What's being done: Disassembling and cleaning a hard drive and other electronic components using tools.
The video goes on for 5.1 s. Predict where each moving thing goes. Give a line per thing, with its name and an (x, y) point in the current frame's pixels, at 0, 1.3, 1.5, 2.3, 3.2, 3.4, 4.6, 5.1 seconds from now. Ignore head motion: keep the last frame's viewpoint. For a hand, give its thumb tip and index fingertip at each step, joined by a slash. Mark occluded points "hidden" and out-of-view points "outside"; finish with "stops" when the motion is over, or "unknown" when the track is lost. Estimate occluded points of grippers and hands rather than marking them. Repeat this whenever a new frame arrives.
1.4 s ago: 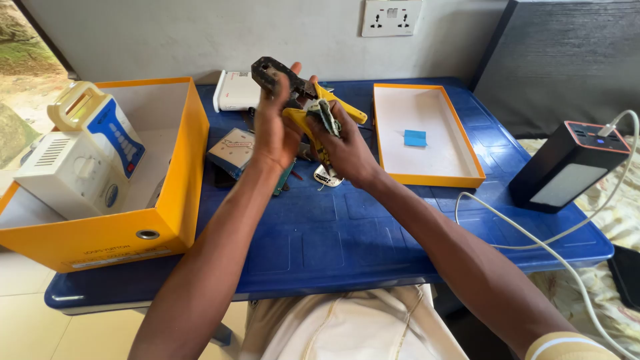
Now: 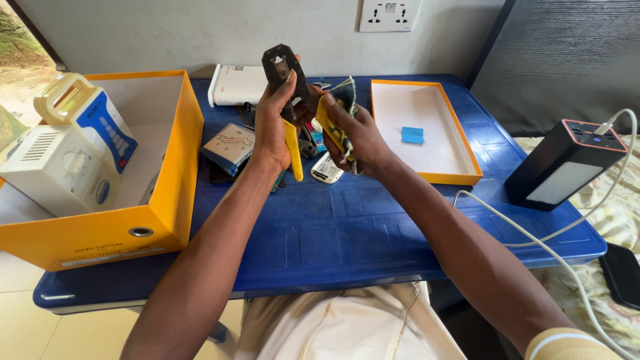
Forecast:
yellow-handled crimping tool: (293, 96) (301, 91) (296, 88) (104, 132) (86, 144) (89, 154) (95, 152) (99, 165)
patterned cleaning cloth: (341, 118) (330, 114) (345, 113) (104, 90) (116, 130) (137, 141) (122, 143) (117, 146)
left hand: (292, 74)/(300, 59) (315, 86)/(314, 84) (295, 75)/(284, 66) (95, 111)/(97, 97) (74, 159)/(68, 137) (74, 168)/(75, 145) (78, 161)/(75, 147) (79, 158)/(61, 159)
right hand: (331, 97)/(313, 109) (317, 127)/(325, 121) (325, 105)/(319, 105) (85, 102)/(88, 101) (80, 122)/(101, 124) (86, 141)/(93, 143) (90, 137)/(102, 131) (90, 144)/(108, 138)

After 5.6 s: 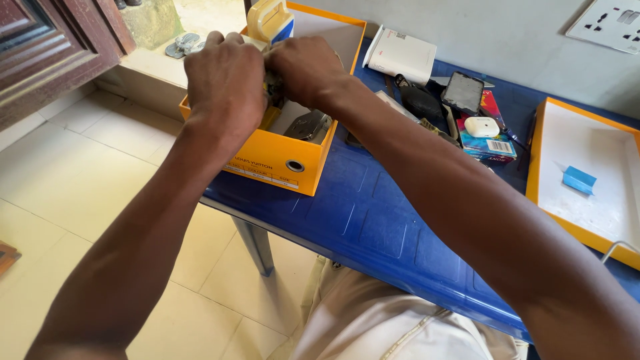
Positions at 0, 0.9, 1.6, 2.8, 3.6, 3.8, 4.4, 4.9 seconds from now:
yellow-handled crimping tool: (270, 102) (265, 99) (268, 98) (259, 108) (278, 99) stops
patterned cleaning cloth: (272, 82) (273, 87) (279, 87) (274, 87) (383, 35) (468, 60) (531, 145) (517, 144)
left hand: (254, 94)/(242, 73) (255, 95)/(255, 79) (268, 97)/(238, 87) (256, 100)/(226, 92) (380, 50)/(381, 10) (469, 75)/(476, 33) (516, 148)/(528, 128) (507, 148)/(514, 136)
right hand: (275, 79)/(269, 73) (284, 88)/(268, 72) (289, 87)/(266, 79) (282, 90)/(272, 72) (372, 57)/(364, 15) (444, 86)/(437, 34) (513, 153)/(524, 124) (505, 147)/(513, 132)

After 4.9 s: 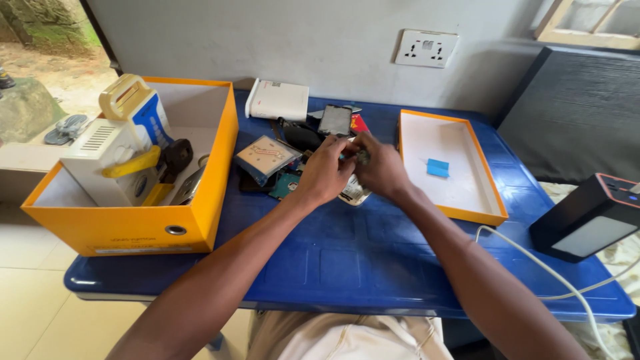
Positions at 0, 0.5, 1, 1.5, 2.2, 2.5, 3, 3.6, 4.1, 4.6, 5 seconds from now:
patterned cleaning cloth: (359, 155) (350, 157) (349, 158) (361, 154) (372, 150) (365, 155) (369, 154) (359, 161) (375, 134) (350, 140) (342, 144)
screwdriver with yellowish and black handle: (320, 161) (320, 161) (320, 161) (320, 161) (320, 161) (320, 161) (329, 165) (335, 163) (338, 124) (327, 121) (340, 119)
left hand: (353, 160)/(354, 149) (354, 160)/(348, 159) (352, 162)/(348, 159) (356, 157)/(353, 150) (308, 116)/(309, 115) (319, 163)/(335, 143) (322, 161)/(336, 158) (318, 170)/(337, 157) (336, 126)/(346, 146) (320, 122)/(338, 132) (327, 135)/(342, 133)
right hand: (352, 159)/(353, 146) (347, 164)/(349, 155) (349, 164)/(348, 156) (354, 162)/(355, 151) (354, 148)/(363, 154) (345, 154)/(354, 157) (349, 151)/(356, 156) (339, 167)/(346, 159) (352, 137)/(367, 137) (350, 156)/(358, 122) (350, 145)/(347, 124)

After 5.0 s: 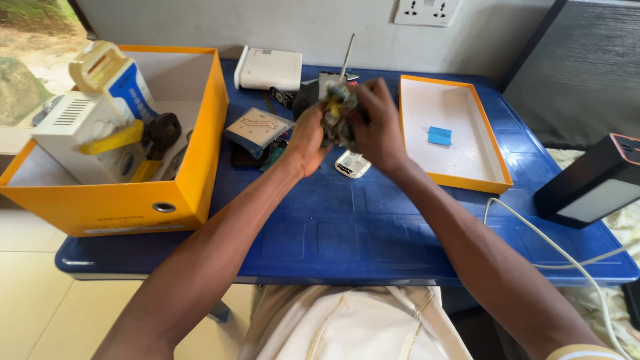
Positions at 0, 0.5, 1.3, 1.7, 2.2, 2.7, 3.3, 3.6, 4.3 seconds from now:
patterned cleaning cloth: (340, 110) (332, 141) (333, 124) (358, 107) (336, 127) (355, 105) (328, 126) (358, 100) (347, 113)
screwdriver with yellowish and black handle: (339, 88) (325, 97) (328, 98) (352, 95) (324, 95) (349, 92) (324, 93) (351, 93) (344, 92)
left hand: (324, 102)/(341, 100) (313, 94)/(333, 89) (316, 98)/(334, 100) (340, 107)/(353, 102) (309, 92)/(327, 99) (332, 99)/(350, 101) (309, 88)/(325, 92) (334, 98)/(350, 98) (323, 94)/(343, 98)
right hand: (349, 111)/(345, 87) (325, 150)/(325, 125) (331, 133)/(334, 113) (359, 104)/(366, 86) (327, 134)/(329, 113) (352, 101)/(360, 88) (324, 132)/(332, 113) (355, 96)/(364, 88) (342, 111)/(353, 102)

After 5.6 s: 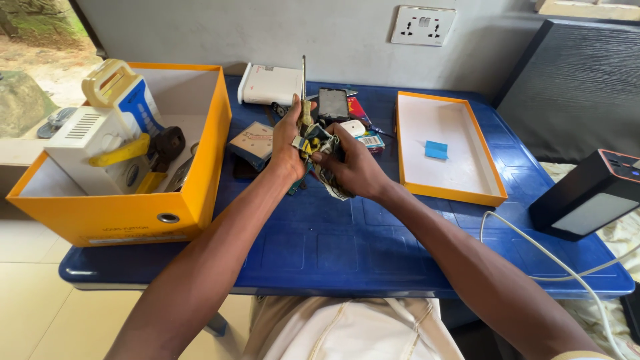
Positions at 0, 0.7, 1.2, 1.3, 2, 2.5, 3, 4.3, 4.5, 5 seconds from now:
patterned cleaning cloth: (320, 150) (334, 127) (359, 111) (367, 107) (342, 118) (347, 136) (357, 123) (344, 134) (348, 132) (379, 112)
screwdriver with yellowish and black handle: (305, 113) (323, 127) (336, 123) (338, 125) (327, 134) (330, 148) (345, 137) (339, 142) (341, 143) (351, 154)
left hand: (294, 97)/(314, 107) (309, 109)/(329, 118) (327, 112)/(344, 114) (328, 111)/(346, 125) (330, 126)/(336, 138) (328, 133)/(336, 153) (345, 122)/(361, 145) (350, 153)/(343, 159) (355, 152)/(350, 151) (366, 131)/(370, 161)
right hand: (313, 157)/(319, 141) (326, 133)/(334, 116) (353, 111)/(359, 103) (362, 103)/(363, 94) (349, 128)/(338, 102) (351, 142)/(340, 120) (364, 129)/(356, 108) (350, 148)/(343, 121) (356, 145)/(346, 118) (376, 105)/(378, 93)

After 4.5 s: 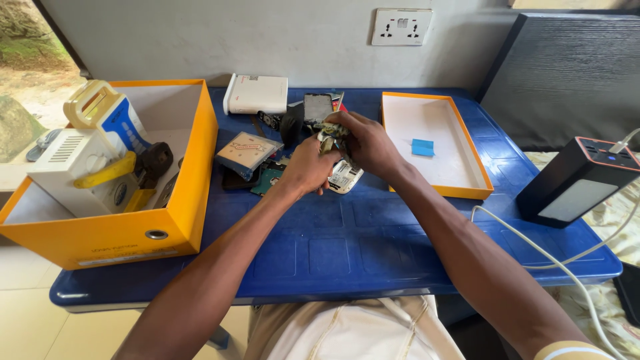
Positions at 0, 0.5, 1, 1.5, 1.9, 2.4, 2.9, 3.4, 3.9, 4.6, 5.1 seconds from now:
patterned cleaning cloth: (333, 134) (363, 112) (380, 107) (347, 137) (362, 118) (331, 134) (334, 139) (330, 134) (339, 146) (319, 170) (334, 124)
screwdriver with yellowish and black handle: (327, 145) (337, 155) (339, 157) (326, 156) (331, 149) (320, 145) (315, 137) (313, 138) (313, 140) (298, 128) (306, 135)
left hand: (341, 154)/(337, 153) (349, 132)/(357, 162) (349, 139)/(359, 164) (330, 123)/(331, 139) (332, 123)/(340, 143) (318, 127)/(324, 133) (306, 111)/(321, 125) (309, 116)/(322, 128) (310, 118)/(322, 128) (289, 108)/(295, 119) (297, 120)/(311, 117)
right hand: (342, 146)/(329, 120) (359, 105)/(360, 93) (379, 93)/(377, 95) (341, 114)/(333, 126) (357, 102)/(349, 109) (329, 128)/(324, 114) (325, 124)/(320, 114) (323, 128)/(320, 117) (327, 131)/(325, 121) (304, 161)/(313, 146) (325, 119)/(344, 73)

